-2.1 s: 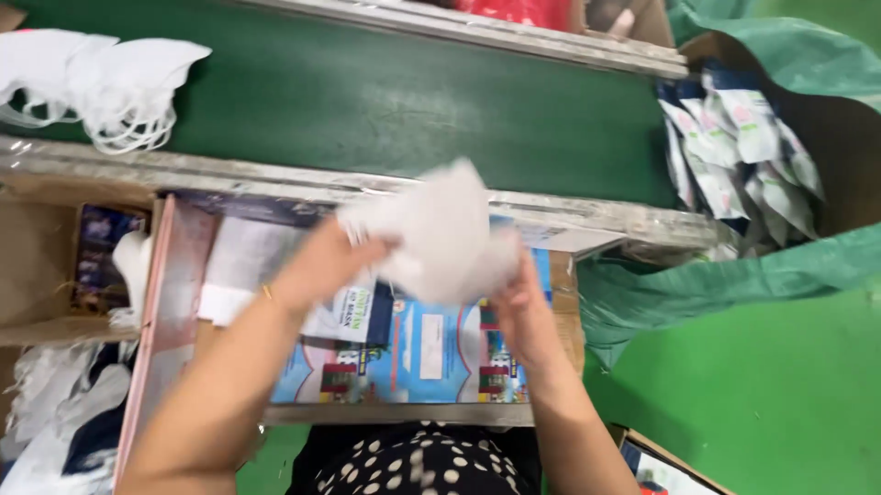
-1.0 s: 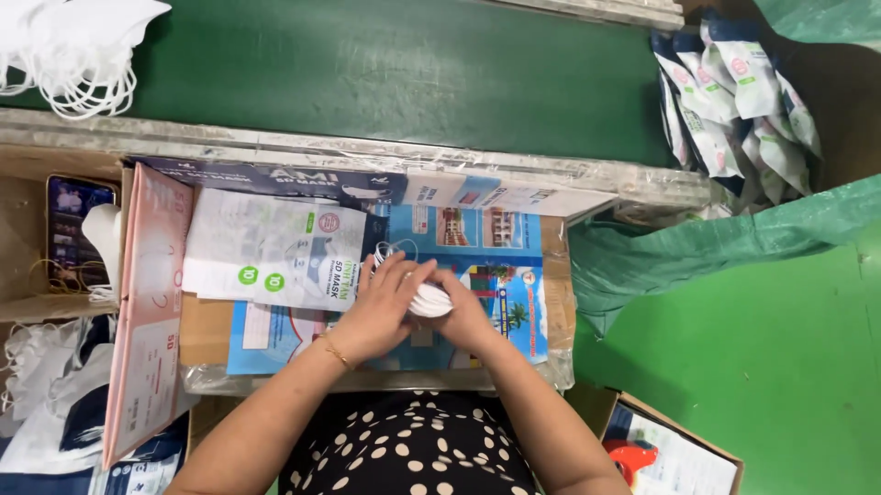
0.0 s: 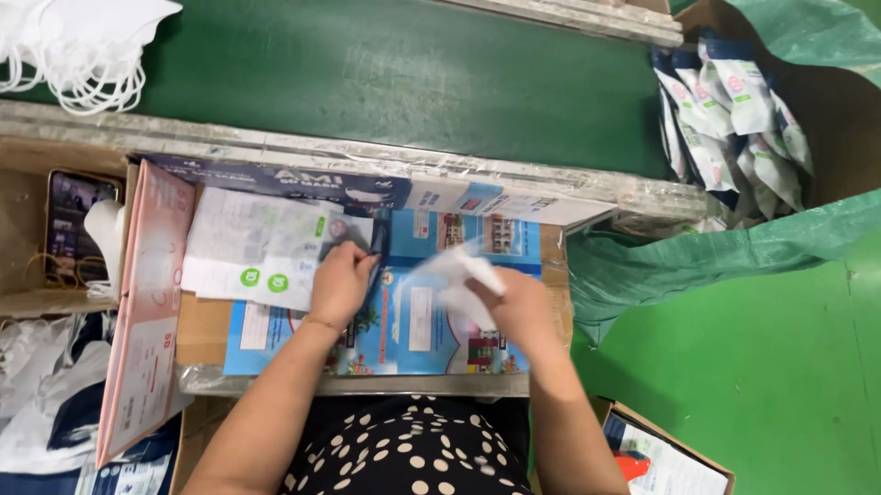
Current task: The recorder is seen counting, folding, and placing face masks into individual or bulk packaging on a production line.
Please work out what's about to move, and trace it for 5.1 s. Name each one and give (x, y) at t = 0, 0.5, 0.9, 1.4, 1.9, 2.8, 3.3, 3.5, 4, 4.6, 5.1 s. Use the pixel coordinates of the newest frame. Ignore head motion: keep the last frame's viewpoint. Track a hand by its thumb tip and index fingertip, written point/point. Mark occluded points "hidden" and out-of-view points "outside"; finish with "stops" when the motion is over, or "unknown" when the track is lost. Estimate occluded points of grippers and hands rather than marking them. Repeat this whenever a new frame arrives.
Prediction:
stack of white masks: (457, 279) (406, 293) (438, 275) (452, 295) hidden hidden hidden hidden hidden hidden hidden
stack of white masks: (105, 242) (105, 242) (105, 242) (105, 242) (105, 242) (105, 242) (105, 242) (105, 242) (133, 261) (151, 249) (117, 287)
white and navy mask pouch: (324, 253) (350, 255) (374, 248) (350, 318) (338, 338) (383, 354) hidden hidden hidden hidden hidden
left hand: (371, 257)/(361, 257) (407, 303)/(394, 286) (406, 281)/(396, 280) (412, 285)/(403, 266) (415, 309)/(409, 307) (409, 328)/(398, 320) (136, 258)/(109, 243) (168, 264)/(176, 241) (168, 291)/(143, 214) (193, 252)/(203, 234) (165, 278)/(152, 237)
right hand: (474, 293)/(474, 280) (423, 295)/(419, 280) (437, 272)/(444, 266) (438, 319)/(434, 313) (438, 332)/(427, 318) (443, 311)/(436, 305) (626, 196)/(612, 203) (572, 221)/(563, 219) (544, 248)/(536, 244) (519, 254)/(509, 250) (462, 295)/(460, 262)

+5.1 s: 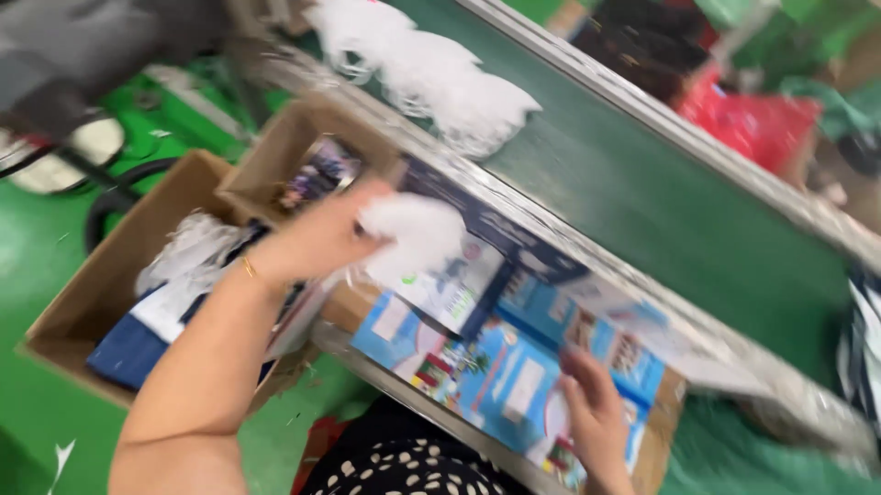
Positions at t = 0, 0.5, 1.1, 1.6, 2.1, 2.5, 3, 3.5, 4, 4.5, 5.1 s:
stack of white masks: (413, 237) (519, 362) (529, 366) (528, 369) (529, 370) (530, 371) (531, 373) (531, 373) (532, 374) (550, 401) (523, 364)
white and navy mask pouch: (452, 282) (452, 282) (452, 282) (452, 282) (452, 282) (452, 282) (452, 282) (452, 282) (452, 282) (439, 257) (427, 261)
left hand: (386, 241)/(395, 210) (474, 365)/(503, 342) (469, 352)/(498, 354) (472, 355)/(502, 356) (473, 358)/(501, 358) (473, 358)/(502, 359) (473, 360)/(501, 359) (474, 360)/(502, 360) (474, 362)/(501, 360) (470, 316)/(486, 298) (474, 290)/(469, 281)
right hand: (563, 384)/(576, 355) (488, 382)/(538, 333) (495, 391)/(550, 340) (491, 396)/(544, 342) (489, 395)/(544, 343) (487, 394)/(545, 344) (487, 395)/(545, 345) (486, 394)/(544, 345) (485, 394)/(544, 346) (547, 413)/(542, 394) (531, 395)/(523, 368)

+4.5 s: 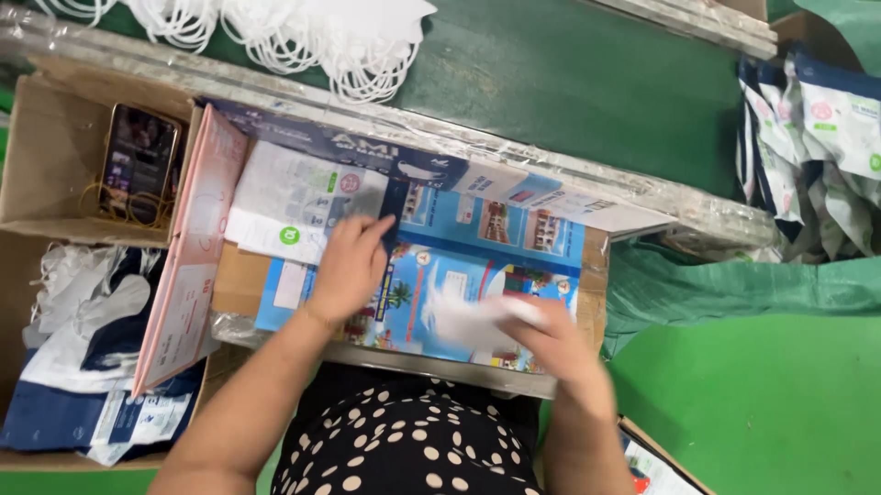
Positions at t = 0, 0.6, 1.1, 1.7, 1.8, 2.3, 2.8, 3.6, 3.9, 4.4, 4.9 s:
stack of white masks: (475, 319) (461, 276) (465, 273) (493, 280) (498, 281) hidden hidden hidden hidden hidden hidden
stack of white masks: (374, 40) (374, 40) (374, 40) (374, 40) (374, 40) (374, 40) (374, 40) (455, 14) (527, 236) (499, 265) (494, 288)
white and navy mask pouch: (314, 209) (317, 212) (383, 223) (424, 304) (431, 312) (428, 326) (429, 327) hidden hidden hidden hidden
left hand: (387, 253)/(397, 228) (388, 221)/(379, 213) (442, 275)/(432, 268) (453, 273)/(449, 263) (461, 282)/(456, 278) (457, 292)/(447, 281) (452, 293)/(449, 285) (457, 38)/(456, 30) (496, 240)/(502, 212) (474, 299)/(464, 214) (462, 295)/(490, 261)
right hand: (492, 318)/(483, 301) (479, 302)/(462, 281) (474, 269)/(477, 258) (470, 308)/(458, 296) (470, 319)/(458, 311) (470, 311)/(476, 291) (485, 298)/(489, 295) (605, 244)/(604, 236) (544, 255)/(572, 204) (506, 275)/(519, 245) (498, 291)/(494, 274)

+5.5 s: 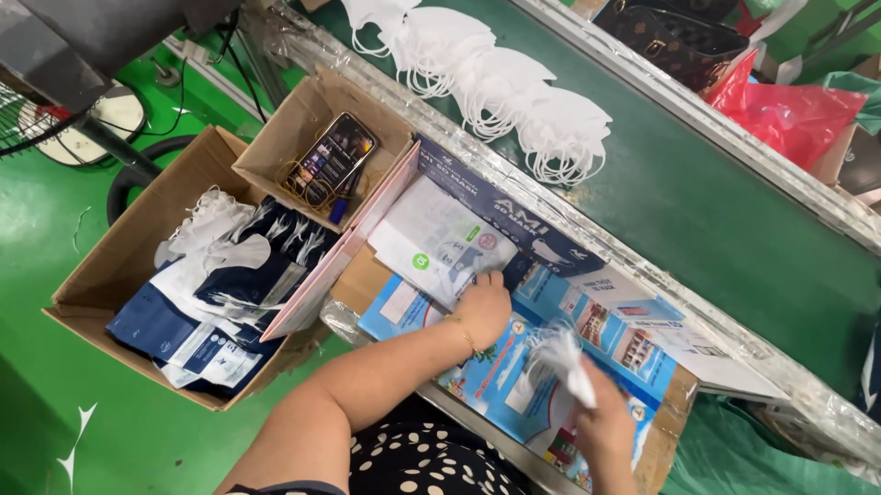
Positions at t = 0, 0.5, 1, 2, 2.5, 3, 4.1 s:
stack of white masks: (564, 363) (555, 371) (543, 356) hidden hidden hidden hidden
stack of white masks: (564, 133) (564, 133) (564, 133) (564, 133) (564, 133) (556, 137) (547, 360)
white and navy mask pouch: (452, 250) (450, 251) (504, 285) (505, 371) (506, 392) outside outside
left hand: (498, 307)/(496, 298) (503, 299)/(500, 276) (532, 357)/(530, 340) (540, 331)/(529, 328) (536, 379)/(535, 367) (578, 192)/(586, 126) (523, 352)/(556, 320)
right hand: (588, 389)/(592, 362) (564, 391)/(569, 361) (547, 359)/(556, 347) (535, 396)/(542, 364) (543, 379)/(542, 369) (720, 417)/(718, 394) (517, 372)/(539, 344)

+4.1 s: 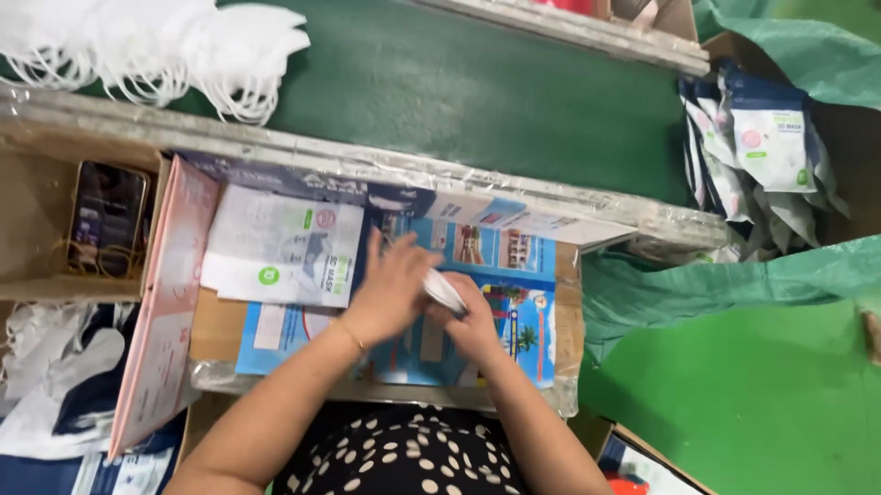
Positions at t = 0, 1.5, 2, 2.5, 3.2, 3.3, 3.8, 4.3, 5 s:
stack of white masks: (248, 58) (248, 58) (248, 58) (248, 58) (248, 58) (352, 63) (478, 244) (443, 288) (447, 314)
white and navy mask pouch: (292, 250) (365, 241) (385, 317) (391, 326) (666, 177) (774, 163) (764, 130) stops
left hand: (424, 291)/(437, 248) (410, 293)/(403, 288) (416, 274)/(415, 264) (417, 292)/(416, 284) (388, 147)/(376, 85) (380, 113)/(359, 43) (445, 262)/(449, 225) (417, 308)/(436, 250) (411, 314)/(431, 267)
right hand: (431, 310)/(436, 276) (433, 292)/(433, 279) (437, 318)/(428, 306) (435, 324)/(436, 313) (620, 255)/(601, 239) (614, 263)/(605, 244) (493, 276)/(518, 235) (435, 310)/(452, 268) (455, 320)/(448, 301)

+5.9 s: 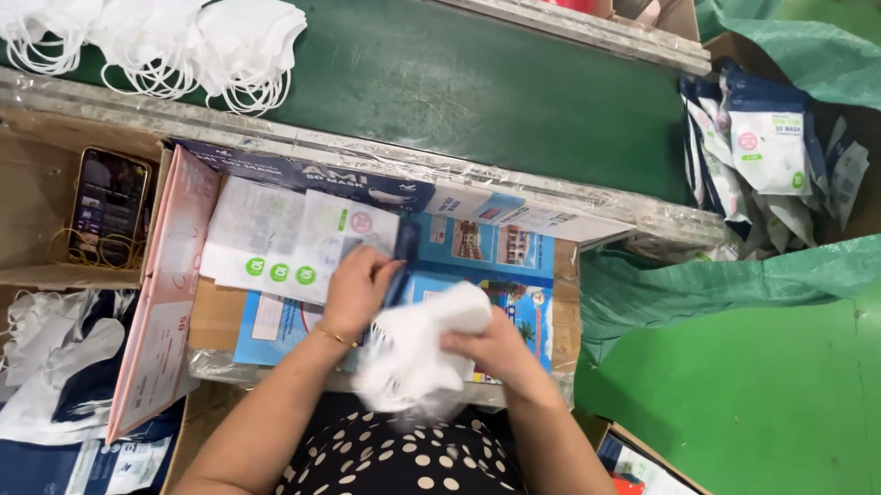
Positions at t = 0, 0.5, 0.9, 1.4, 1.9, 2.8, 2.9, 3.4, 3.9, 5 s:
stack of white masks: (420, 346) (464, 282) (439, 295) hidden hidden hidden hidden hidden hidden hidden
stack of white masks: (249, 51) (249, 51) (249, 51) (249, 51) (249, 51) (456, 273) (442, 293) (448, 302) (488, 321) (445, 293)
white and navy mask pouch: (351, 252) (399, 247) (385, 298) (385, 344) (397, 327) (769, 140) stops
white and navy mask pouch: (282, 241) (282, 241) (282, 241) (282, 241) (282, 241) (282, 241) (282, 241) (282, 241) (319, 246) (387, 235)
left hand: (396, 266)/(382, 267) (427, 293)/(419, 292) (423, 276)/(418, 261) (427, 293)/(414, 282) (423, 280)/(419, 273) (426, 295)/(428, 239) (418, 310)/(423, 247) (426, 316)/(447, 267) (380, 280)/(383, 254) (418, 295)/(411, 288)
right hand: (442, 330)/(442, 307) (450, 283)/(452, 274) (438, 327)/(434, 322) (448, 318)/(451, 308) (474, 303)/(472, 300) (462, 291)/(475, 261) (445, 314)/(464, 277) (430, 323)/(438, 295) (498, 308)/(496, 297) (444, 296)/(448, 282)

